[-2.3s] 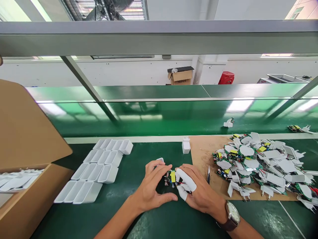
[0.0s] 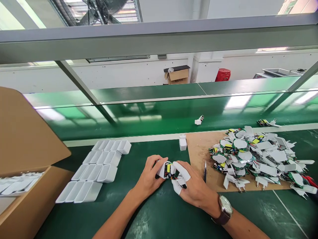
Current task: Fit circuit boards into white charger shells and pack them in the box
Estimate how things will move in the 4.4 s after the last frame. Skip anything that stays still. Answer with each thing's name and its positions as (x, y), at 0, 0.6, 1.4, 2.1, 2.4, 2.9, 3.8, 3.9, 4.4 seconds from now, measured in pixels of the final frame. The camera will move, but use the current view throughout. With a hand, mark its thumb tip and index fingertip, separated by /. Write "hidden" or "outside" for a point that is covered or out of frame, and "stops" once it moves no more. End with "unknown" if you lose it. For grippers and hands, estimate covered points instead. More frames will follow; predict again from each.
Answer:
white charger shell: (163, 171) (163, 171) (164, 172) (162, 163) (163, 170) (168, 170) (166, 169) (166, 169) (171, 169)
circuit board with white plug cap: (170, 170) (171, 170) (170, 173) (161, 161) (162, 163) (166, 168) (163, 170) (163, 169) (168, 169)
circuit board with white plug cap: (200, 120) (200, 120) (200, 120) (200, 120) (200, 120) (200, 120) (161, 121) (165, 118) (209, 154)
left hand: (164, 170)/(168, 159) (167, 172)/(168, 159) (171, 177)/(172, 160) (166, 172)/(162, 148) (163, 170)/(155, 148) (162, 170)/(162, 157) (163, 123)/(160, 121) (166, 120)/(163, 118) (215, 160)/(213, 151)
right hand: (180, 179)/(173, 163) (178, 178)/(173, 162) (174, 180)/(169, 165) unknown

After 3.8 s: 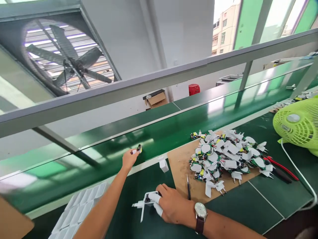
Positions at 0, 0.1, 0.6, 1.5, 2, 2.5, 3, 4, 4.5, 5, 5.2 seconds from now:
white charger shell: (150, 199) (150, 198) (153, 196) (152, 197) (152, 195) (152, 197) (156, 193) (157, 196) (158, 194) (160, 165) (160, 166)
circuit board with white plug cap: (146, 200) (146, 200) (149, 198) (148, 199) (148, 198) (148, 185) (152, 191) (155, 191) (157, 189) (158, 161) (158, 161)
circuit board with white plug cap: (137, 149) (139, 145) (183, 166) (187, 176) stops
circuit board with white plug cap: (196, 135) (196, 135) (196, 135) (196, 135) (196, 135) (196, 135) (196, 135) (196, 135) (196, 135) (196, 135) (143, 158)
left hand: (141, 150)/(139, 149) (143, 146)/(141, 145) (188, 171)/(186, 162) (152, 211)/(152, 189) (152, 212)/(151, 183) (154, 209)/(148, 184) (151, 199)/(153, 192) (155, 203)/(159, 190) (156, 197)/(158, 188) (157, 166)/(156, 163) (147, 157)/(142, 152)
right hand: (160, 208)/(159, 205) (159, 209)/(160, 205) (157, 203)/(155, 194) (156, 201)/(150, 195) (155, 201)/(150, 195) (151, 189)/(152, 197) (156, 199)/(155, 183) (156, 206)/(154, 178) (159, 205)/(155, 184) (159, 208)/(158, 200) (159, 209)/(161, 207)

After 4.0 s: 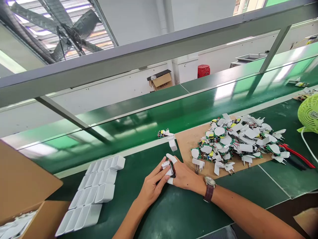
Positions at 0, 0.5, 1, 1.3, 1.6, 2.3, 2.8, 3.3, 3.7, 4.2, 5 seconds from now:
white charger shell: (168, 171) (169, 169) (169, 145) stops
circuit board with white plug cap: (166, 167) (168, 165) (168, 141) stops
circuit board with white plug cap: (163, 133) (163, 133) (163, 133) (157, 137) (151, 135) (155, 183) (154, 182) (147, 172) (135, 167) (138, 165) (138, 167)
white charger shell: (120, 162) (120, 162) (120, 162) (120, 162) (120, 162) (120, 161) (153, 162) (154, 175) (158, 171) (159, 174) (159, 174)
left hand: (166, 176)/(170, 166) (167, 171)/(169, 165) (167, 146)/(166, 143) (156, 137)/(151, 132) (148, 134)/(146, 136) (125, 162)/(122, 162) (153, 167)/(152, 165) (157, 187)/(152, 159) (159, 176)/(156, 159) (160, 175)/(158, 159) (162, 176)/(159, 161)
right hand: (168, 179)/(165, 155) (170, 178)/(166, 161) (169, 180)/(168, 174) (169, 181)/(172, 180) (170, 181)/(171, 179) (168, 176)/(166, 170) (175, 175)/(166, 170) (174, 171)/(166, 158) (170, 174)/(163, 160) (172, 178)/(161, 164) (171, 177)/(161, 162)

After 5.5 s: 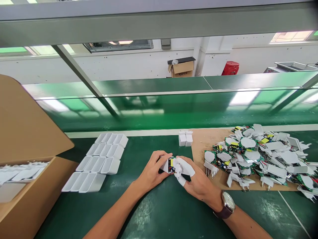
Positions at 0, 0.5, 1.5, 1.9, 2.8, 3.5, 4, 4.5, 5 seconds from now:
circuit board with white plug cap: (172, 165) (173, 166) (170, 160) (170, 158) (169, 167) (178, 152) (174, 158) (175, 165) (175, 165)
white charger shell: (166, 165) (167, 166) (170, 166) (172, 164) (172, 168) (173, 164) (172, 166) (177, 169) (177, 169)
left hand: (170, 169)/(173, 154) (170, 171)/(173, 156) (170, 176)/(163, 145) (173, 183)/(161, 146) (167, 168)/(168, 161) (175, 176)/(167, 151) (176, 177)/(166, 156) (176, 173)/(176, 166) (178, 174)/(177, 170)
right hand: (181, 174)/(176, 158) (177, 175)/(174, 159) (178, 170)/(169, 163) (179, 171)/(170, 164) (176, 170)/(170, 164) (177, 163)/(172, 159) (175, 162)/(169, 162) (175, 175)/(176, 151) (176, 176)/(175, 150)

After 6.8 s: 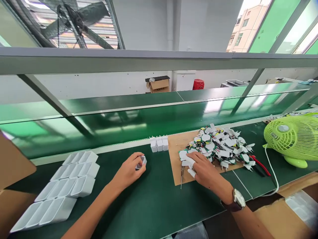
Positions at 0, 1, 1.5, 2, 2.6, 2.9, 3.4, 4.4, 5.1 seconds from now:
circuit board with white plug cap: (185, 158) (169, 157) (152, 181) (151, 184) (152, 179) (153, 179) (152, 178) (147, 168) (149, 169)
white charger shell: (141, 162) (140, 166) (141, 167) (139, 166) (137, 164) (136, 165) (137, 164) (141, 171) (142, 172)
left hand: (144, 163)/(140, 168) (141, 173)/(142, 169) (141, 174)/(143, 169) (139, 172)/(139, 162) (138, 171)/(134, 155) (138, 171)/(133, 153) (139, 170)/(134, 154) (144, 172)/(145, 160) (146, 172)/(147, 160)
right hand: (193, 168)/(188, 168) (169, 153)/(170, 154) (187, 176)/(186, 174) (160, 186)/(150, 185) (158, 187)/(148, 173) (159, 183)/(154, 173) (159, 180)/(149, 169) (156, 175)/(148, 160) (158, 177)/(149, 164)

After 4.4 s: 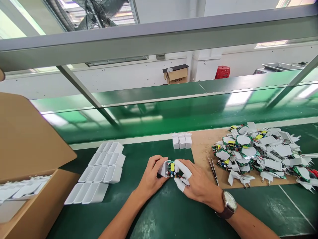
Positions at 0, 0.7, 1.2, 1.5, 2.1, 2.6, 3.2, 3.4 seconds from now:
circuit board with white plug cap: (171, 169) (173, 169) (173, 169) (173, 169) (173, 168) (173, 172) (165, 168) (168, 163)
white charger shell: (163, 169) (165, 170) (166, 170) (166, 170) (167, 169) (173, 175) (169, 170) (173, 168)
left hand: (167, 171)/(168, 159) (169, 171)/(170, 160) (169, 172)/(171, 160) (169, 171)/(171, 160) (169, 172)/(171, 160) (173, 178)/(175, 162) (168, 173)/(162, 151) (169, 170)/(162, 150)
right hand: (182, 178)/(173, 162) (183, 180)/(173, 165) (182, 179)/(172, 164) (182, 177)/(173, 164) (182, 177)/(172, 163) (177, 178)/(174, 162) (177, 174)/(169, 166) (176, 173)/(167, 167)

